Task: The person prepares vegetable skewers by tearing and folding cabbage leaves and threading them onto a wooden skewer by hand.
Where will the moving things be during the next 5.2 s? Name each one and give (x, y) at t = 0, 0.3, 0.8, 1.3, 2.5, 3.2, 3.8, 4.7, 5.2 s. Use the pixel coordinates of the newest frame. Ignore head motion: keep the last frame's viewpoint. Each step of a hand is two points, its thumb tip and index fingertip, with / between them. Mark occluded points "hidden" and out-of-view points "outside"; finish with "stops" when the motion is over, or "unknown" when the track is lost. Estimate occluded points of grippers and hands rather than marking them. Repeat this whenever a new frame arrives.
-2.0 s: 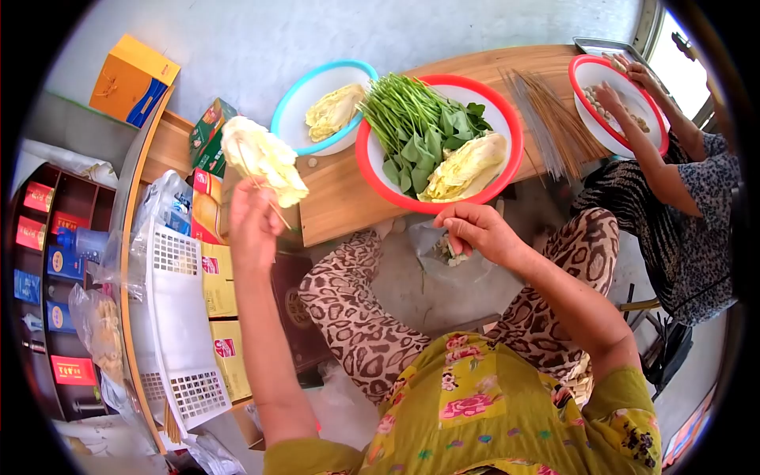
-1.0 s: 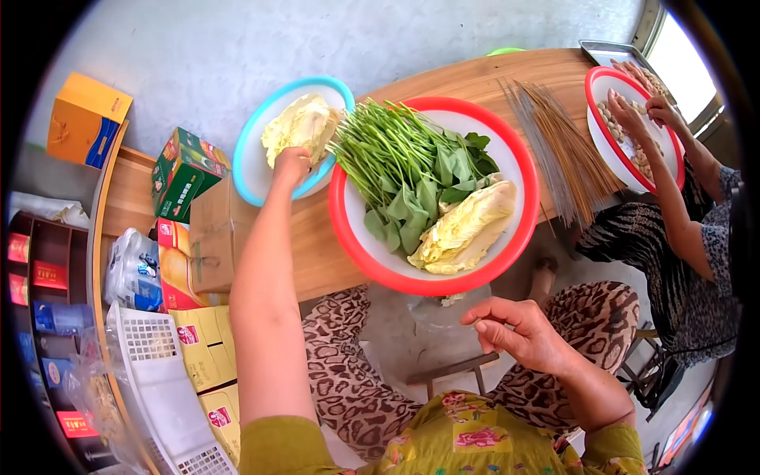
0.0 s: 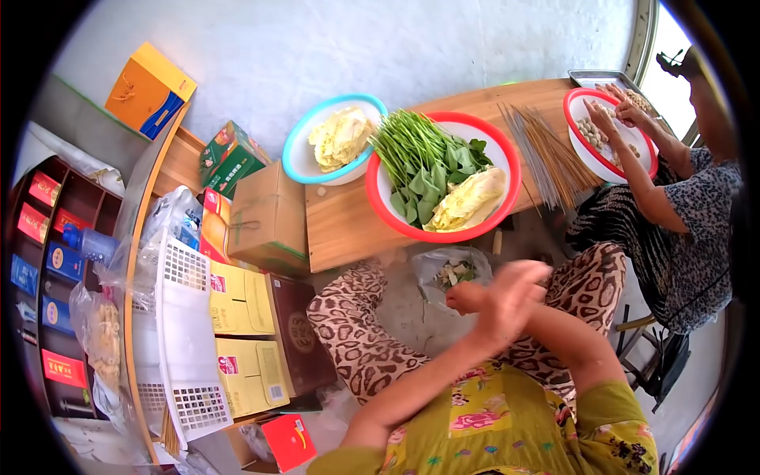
wooden skewer: hidden hidden hidden (525, 204) (528, 171) (547, 172) (498, 230) (461, 267) (460, 269)
small cabbage leaf: (467, 199) (467, 199) (467, 199) (467, 199) (467, 199) (476, 195) (397, 243) (404, 249) (403, 249)
left hand: (540, 289)/(546, 270) (571, 373)/(589, 344) (439, 323)/(436, 307) (449, 331)/(447, 316) (468, 197)/(467, 193) (469, 182)/(466, 178) (386, 222)/(378, 215) (390, 231)/(379, 226) (392, 232)/(380, 228)
right hand: (450, 302)/(452, 304) (438, 299)/(442, 301) (531, 227)/(537, 228) (528, 215)/(530, 218) (525, 166)/(509, 172) (547, 153)/(524, 155) (481, 224)/(461, 224) (464, 268)/(445, 256) (465, 270)/(445, 257)

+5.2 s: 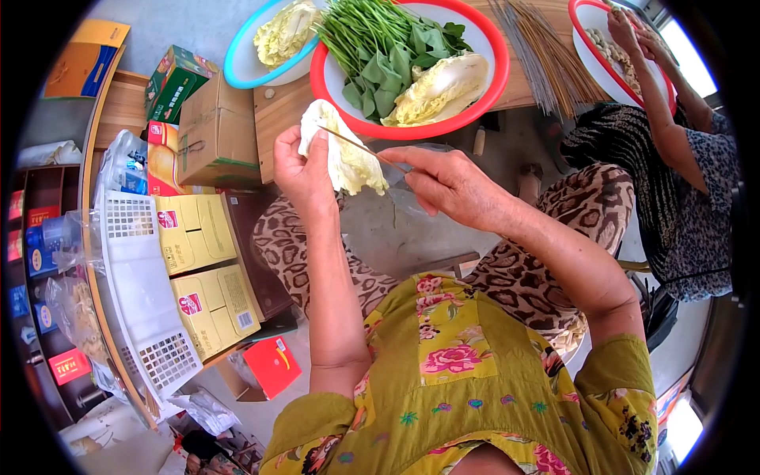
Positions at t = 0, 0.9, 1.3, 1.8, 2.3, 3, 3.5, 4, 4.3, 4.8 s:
wooden skewer: (410, 176) (452, 195) (461, 181) (478, 174) (482, 169) (485, 157) (494, 152) (490, 143) (488, 137) (451, 157)
small cabbage leaf: (341, 151) (394, 148) (425, 134) (449, 138) (455, 132) (461, 116) (466, 108) (463, 99) (461, 93) (419, 131)
pale cabbage leaf: hidden hidden hidden hidden (447, 83) (395, 81) (396, 84) (392, 82) (353, 74) (346, 139)
left hand: (320, 130)/(306, 127) (384, 138)/(372, 132) (356, 97)/(358, 90) (460, 64)/(461, 54) (434, 60)/(431, 59) (384, 50)/(379, 34) (377, 49)/(379, 30) (379, 60)/(373, 49) (314, 56)/(301, 52) (317, 114)/(301, 107)
right hand: (416, 178)/(388, 160) (419, 161)/(397, 145) (447, 154)/(446, 165) (475, 166)/(472, 169) (478, 159)/(475, 163) (477, 137)/(477, 146) (481, 127)/(480, 136) (480, 115)/(480, 129) (476, 111)/(477, 123) (442, 148)/(434, 156)

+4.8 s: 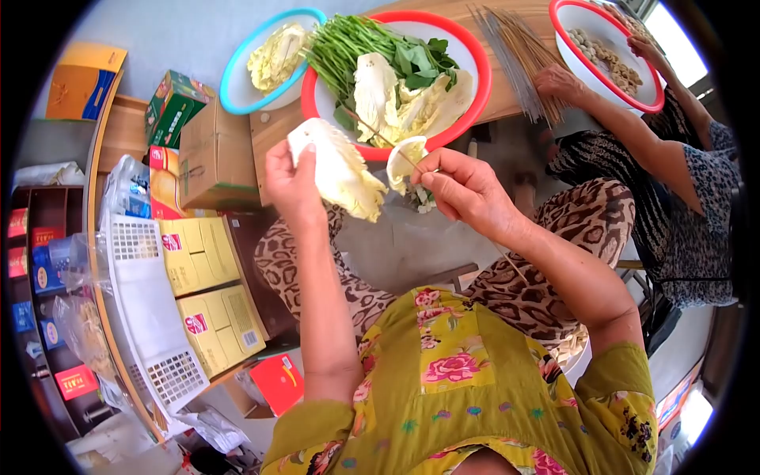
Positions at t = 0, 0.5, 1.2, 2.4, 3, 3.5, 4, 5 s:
wooden skewer: (437, 185) (454, 151) (370, 156) (380, 165) stops
small cabbage leaf: (406, 162) (424, 130) (368, 142) (389, 145) stops
pale cabbage leaf: (338, 169) (343, 178) (346, 240) (397, 293) (399, 297) (406, 292) (352, 262) (347, 259)
torn cabbage stem piece: hidden hidden hidden hidden (428, 265) (425, 247) (450, 212) hidden
left hand: (310, 146)/(295, 138) (312, 154)/(302, 146) (334, 205)/(322, 198) (414, 275)/(414, 263) (413, 283)/(413, 273) (414, 279)/(412, 273) (336, 234)/(342, 228) (306, 222)/(332, 220)
right hand: (428, 178)/(421, 185) (445, 144)/(439, 149) (376, 133)/(383, 118) (408, 260)/(414, 260) (413, 264)/(411, 267) (421, 242)/(417, 253) (445, 199)/(450, 178) (376, 63)/(380, 55)

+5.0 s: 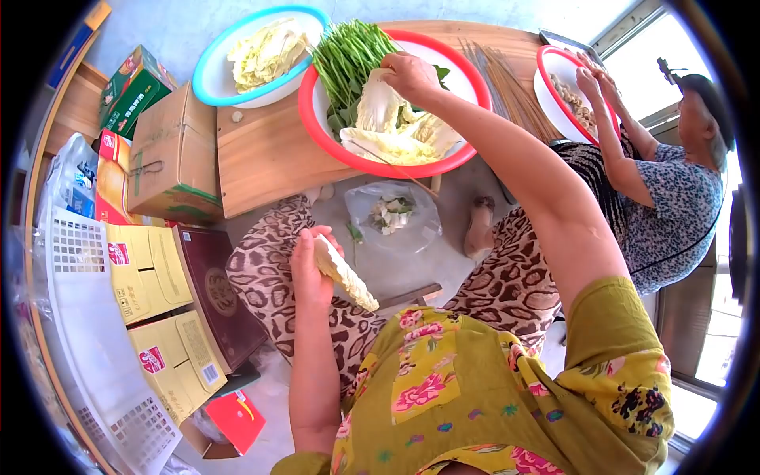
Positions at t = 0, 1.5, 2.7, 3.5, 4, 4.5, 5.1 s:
pale cabbage leaf: (344, 273) (363, 306) (306, 288) (346, 297) (342, 294) (340, 295) (292, 230)
pale cabbage leaf: (378, 104) (405, 279) (394, 289) (375, 275) (363, 277) (359, 277) (298, 190)
pale cabbage leaf: (433, 131) (433, 131) (433, 131) (450, 125) (437, 121) (434, 122) (489, 98)
left hand: (298, 231)/(325, 230) (419, 264)/(416, 255) (403, 277)/(397, 267) (348, 249)/(355, 247) (316, 245)/(340, 250) (310, 246)/(335, 251) (243, 176)/(262, 167)
right hand: (382, 75)/(385, 68) (417, 240)/(421, 234) (483, 251)/(465, 260) (482, 114)/(476, 110) (461, 111)/(457, 107) (455, 113)/(454, 107) (537, 68)/(537, 57)

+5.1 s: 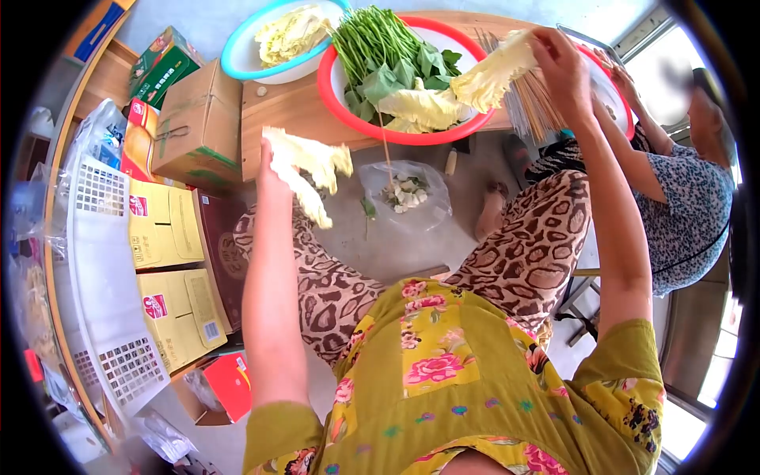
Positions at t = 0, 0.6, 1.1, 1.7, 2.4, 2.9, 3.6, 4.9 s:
pale cabbage leaf: (304, 194) (314, 147) (314, 147) (314, 147) (314, 147) (314, 147) hidden hidden
pale cabbage leaf: (311, 156) (305, 130) (305, 130) (305, 130) (305, 130) (305, 130) hidden hidden
pale cabbage leaf: (493, 74) (443, 201) (408, 257) (405, 262) (384, 262) (327, 218) (306, 131) (306, 131)
left hand: (261, 139)/(280, 134) (291, 127)/(305, 119) (423, 221)/(425, 218) (424, 235)/(427, 232) (394, 225)/(399, 224) (299, 180)/(303, 173) (278, 154)/(269, 153) (319, 183)/(321, 177)
right hand: (534, 42)/(535, 33) (492, 137)/(485, 138) (426, 200)/(425, 200) (426, 222)/(429, 225) (446, 200)/(444, 211) (423, 187)/(431, 170) (472, 100)/(471, 94) (475, 71)/(470, 70)

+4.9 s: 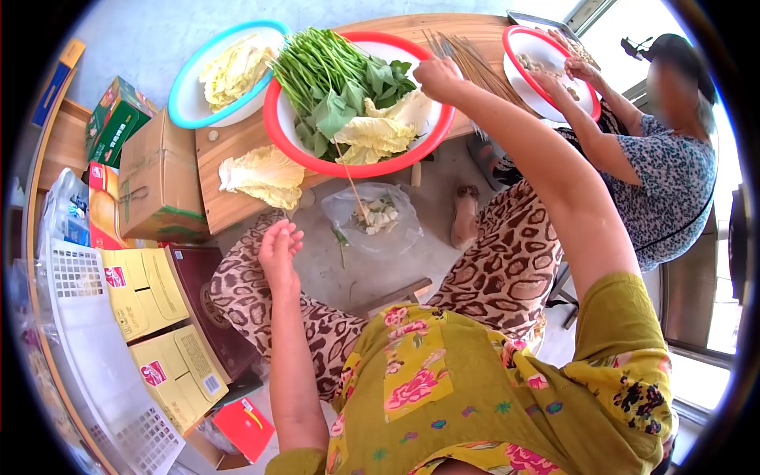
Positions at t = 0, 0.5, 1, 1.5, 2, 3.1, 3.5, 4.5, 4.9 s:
pale cabbage leaf: (406, 112) (405, 113) (416, 101) (411, 178) (397, 225) (418, 231) (418, 236) (463, 235) (452, 247)
left hand: (284, 230)/(285, 222) (287, 232)/(288, 223) (283, 233)/(284, 224) (322, 189)/(328, 170) (378, 238)/(368, 212) (365, 251)/(365, 244) (368, 254)/(362, 244) (373, 224)/(371, 227) (395, 227)/(394, 232)
right hand: (427, 82)/(421, 81) (427, 93)/(418, 88) (437, 67)/(435, 67) (438, 118)/(434, 116) (418, 169)/(414, 169) (455, 180)/(453, 178) (460, 188)/(457, 185) (504, 200)/(500, 197) (486, 209)/(483, 208)

